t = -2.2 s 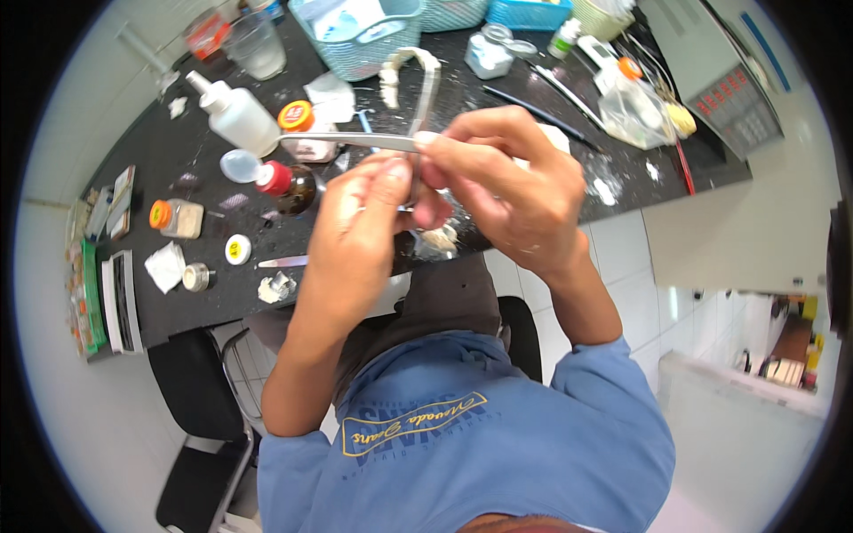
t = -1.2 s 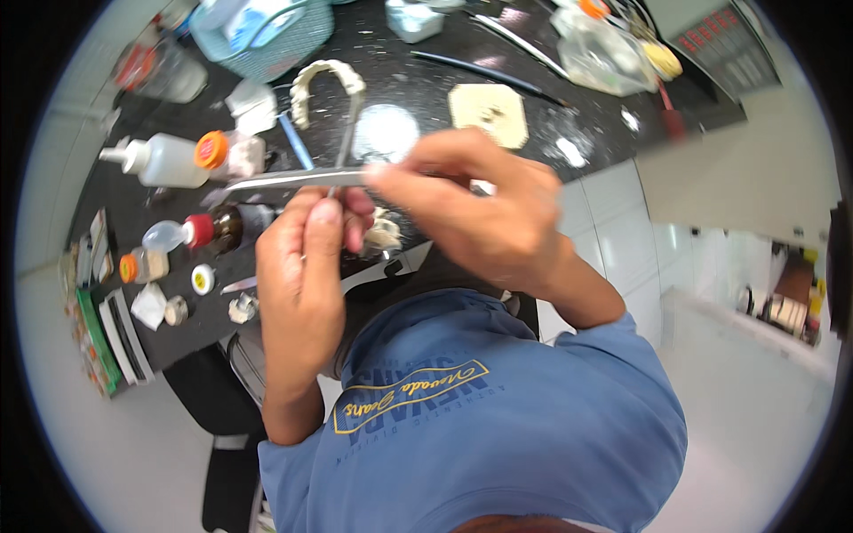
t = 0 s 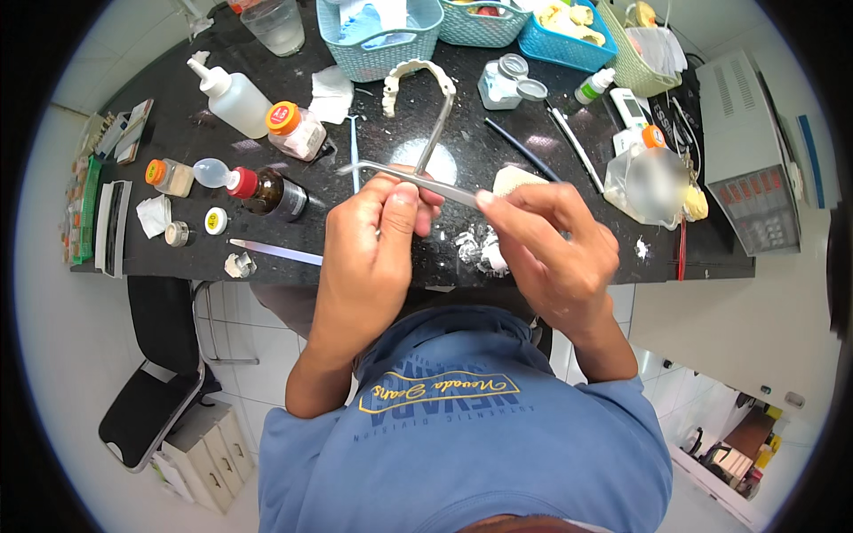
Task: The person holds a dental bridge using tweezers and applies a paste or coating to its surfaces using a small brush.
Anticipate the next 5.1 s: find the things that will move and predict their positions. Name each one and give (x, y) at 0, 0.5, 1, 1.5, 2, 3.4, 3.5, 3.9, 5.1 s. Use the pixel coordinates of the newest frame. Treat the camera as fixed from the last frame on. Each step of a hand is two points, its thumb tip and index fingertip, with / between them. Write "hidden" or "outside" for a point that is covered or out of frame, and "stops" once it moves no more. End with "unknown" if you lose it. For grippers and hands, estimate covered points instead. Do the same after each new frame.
white dental bridge: (414, 68) (432, 76) (442, 86) (453, 84) (420, 80) (441, 83) (450, 87) (455, 93) (446, 154)
metal locking forceps: (429, 147) (437, 153) (427, 153) (410, 166) (430, 159) (444, 181) (453, 184) (453, 187) (421, 187)
angled metal tweezers: (416, 180) (362, 169) (405, 184) (370, 203) (424, 179) (404, 151) (445, 159) (414, 164) (545, 210)
left hand: (413, 185)/(428, 194) (412, 191)/(450, 215) (390, 192)/(439, 233) (375, 199)/(413, 260) (405, 197)/(446, 221) (423, 208)/(451, 229) (429, 209)/(458, 228) (435, 209)/(455, 231) (397, 219)/(385, 190)
right hand: (501, 225)/(492, 197) (482, 195)/(457, 179) (502, 194)/(489, 179) (498, 195)/(469, 189) (511, 196)/(513, 178) (515, 178)/(507, 159) (523, 178)/(517, 157) (517, 186)/(510, 172) (585, 231)/(601, 216)

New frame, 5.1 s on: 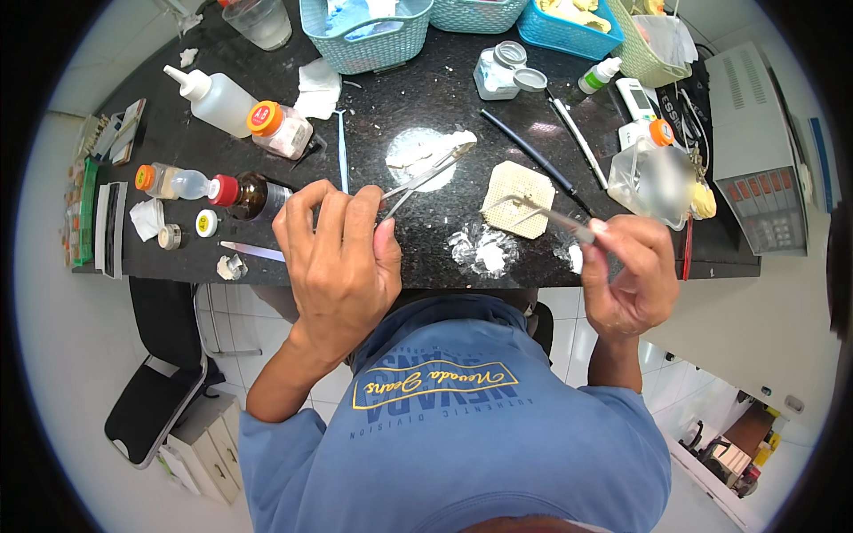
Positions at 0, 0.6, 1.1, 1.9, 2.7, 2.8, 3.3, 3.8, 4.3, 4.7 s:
white dental bridge: (437, 151) (418, 146) (393, 280) (349, 338) (352, 291) (353, 287) (324, 273) (348, 271) (362, 273) (356, 276)
metal locking forceps: (411, 187) (409, 194) (375, 302) (344, 313) (342, 281) (342, 281) (305, 293) (315, 285) (319, 283) (322, 285)
angled metal tweezers: (544, 212) (421, 229) (560, 127) (528, 142) stops
light blue applicator tool: (343, 155) (343, 155) (343, 155) (341, 210) (489, 244) (466, 263) (431, 297) (419, 314) (427, 311) (415, 320)
left hand: (386, 220)/(372, 191) (381, 233)/(373, 210) (373, 307)/(354, 291) (336, 317)/(326, 304) (331, 293)/(318, 281) (330, 294)/(318, 283) (304, 300)/(286, 291) (315, 297)/(290, 279) stops
right hand: (587, 236)/(605, 222) (509, 250)/(496, 230) (590, 170)/(594, 160) (334, 168)/(379, 149) (499, 240)/(480, 181) (497, 284)/(472, 225) (476, 293)/(452, 271) (449, 317)/(457, 301) (461, 318)/(464, 313) (452, 334)/(462, 314)

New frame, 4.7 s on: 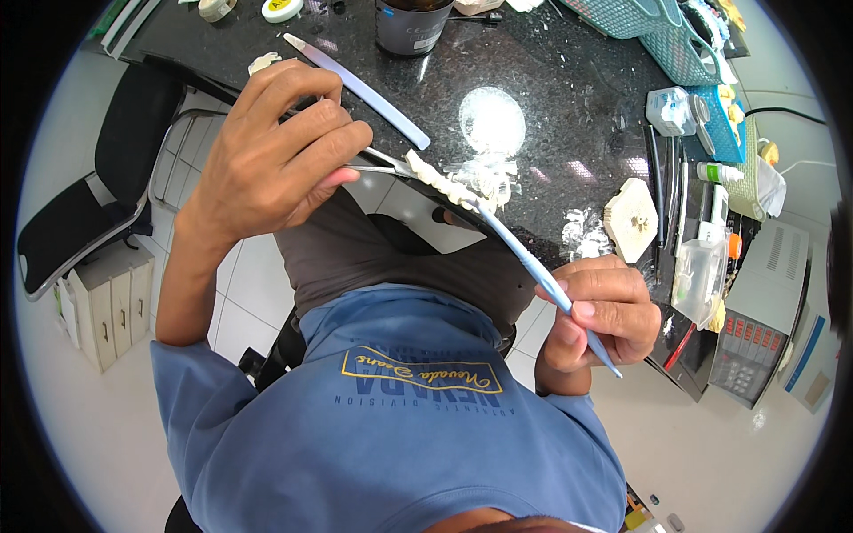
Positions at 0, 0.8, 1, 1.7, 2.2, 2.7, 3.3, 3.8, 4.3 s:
right hand: (558, 319)/(582, 300) (555, 319)/(579, 301) (555, 316)/(579, 298) (559, 314)/(580, 291) (555, 322)/(577, 299) (564, 321)/(584, 299) (551, 323)/(575, 299) (536, 305)/(569, 300) (540, 311)/(567, 297)

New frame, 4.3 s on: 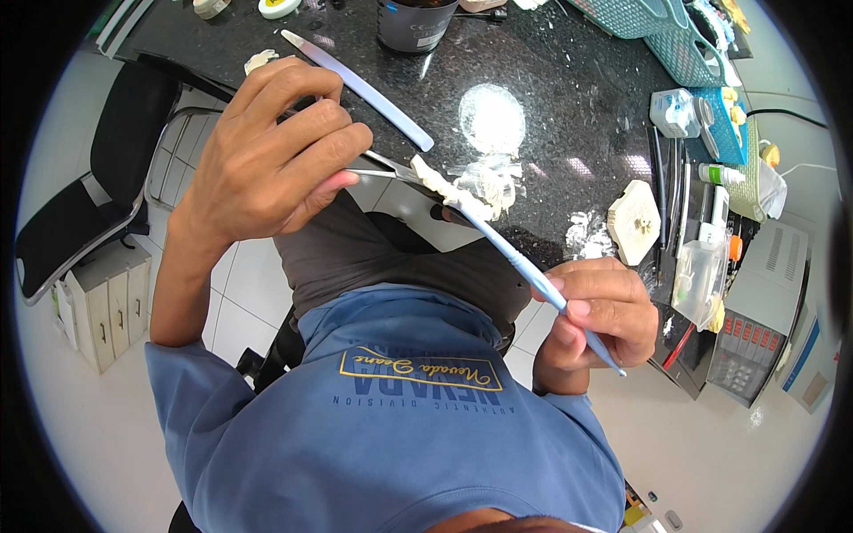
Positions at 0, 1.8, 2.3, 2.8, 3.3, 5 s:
right hand: (544, 317)/(572, 303) (556, 323)/(581, 297) (553, 323)/(579, 297) (531, 304)/(566, 296) (528, 303)/(564, 293) (536, 299)/(566, 290)

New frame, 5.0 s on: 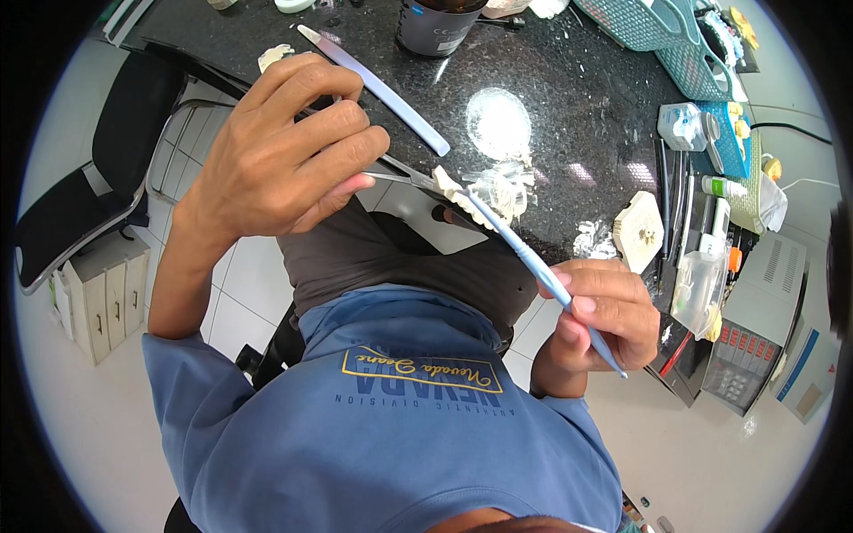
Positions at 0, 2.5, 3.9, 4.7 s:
light blue applicator tool: (546, 276) (556, 297) (556, 287) (557, 296)
right hand: (544, 305)/(574, 298) (561, 323)/(587, 314) (558, 334)/(583, 309) (551, 326)/(583, 316)

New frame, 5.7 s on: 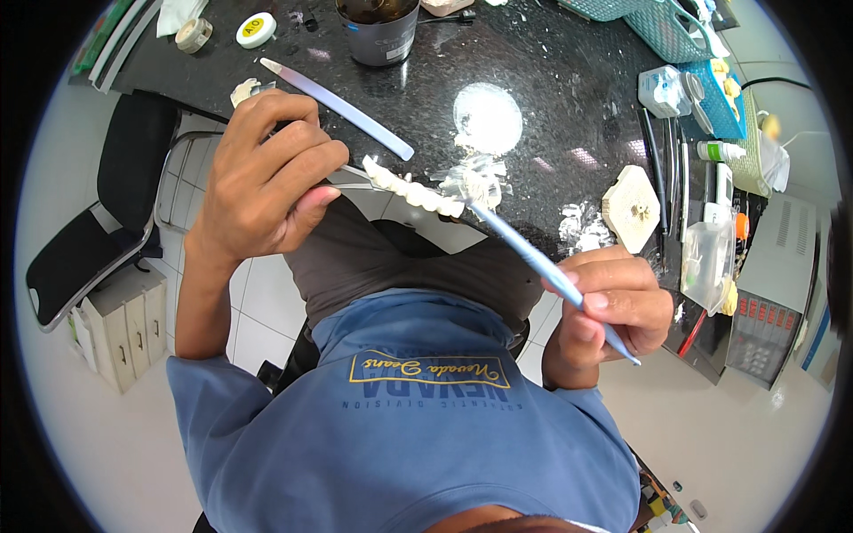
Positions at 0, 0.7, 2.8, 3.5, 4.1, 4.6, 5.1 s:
white dental bridge: (412, 193) hidden (387, 191) (389, 188) (390, 186) (393, 184) (382, 192)
metal locking forceps: (356, 180) hidden (343, 183) (343, 182) (343, 182) (345, 181) (339, 190)
light blue applicator tool: (556, 277) (533, 284) (540, 273) (542, 283) (540, 282) (541, 280) (601, 262)
right hand: (566, 303)/(593, 292) (537, 307)/(568, 294) (557, 310)/(571, 287) (556, 315)/(573, 289) (554, 315)/(567, 289) (555, 314)/(569, 289) (610, 301)/(638, 284)

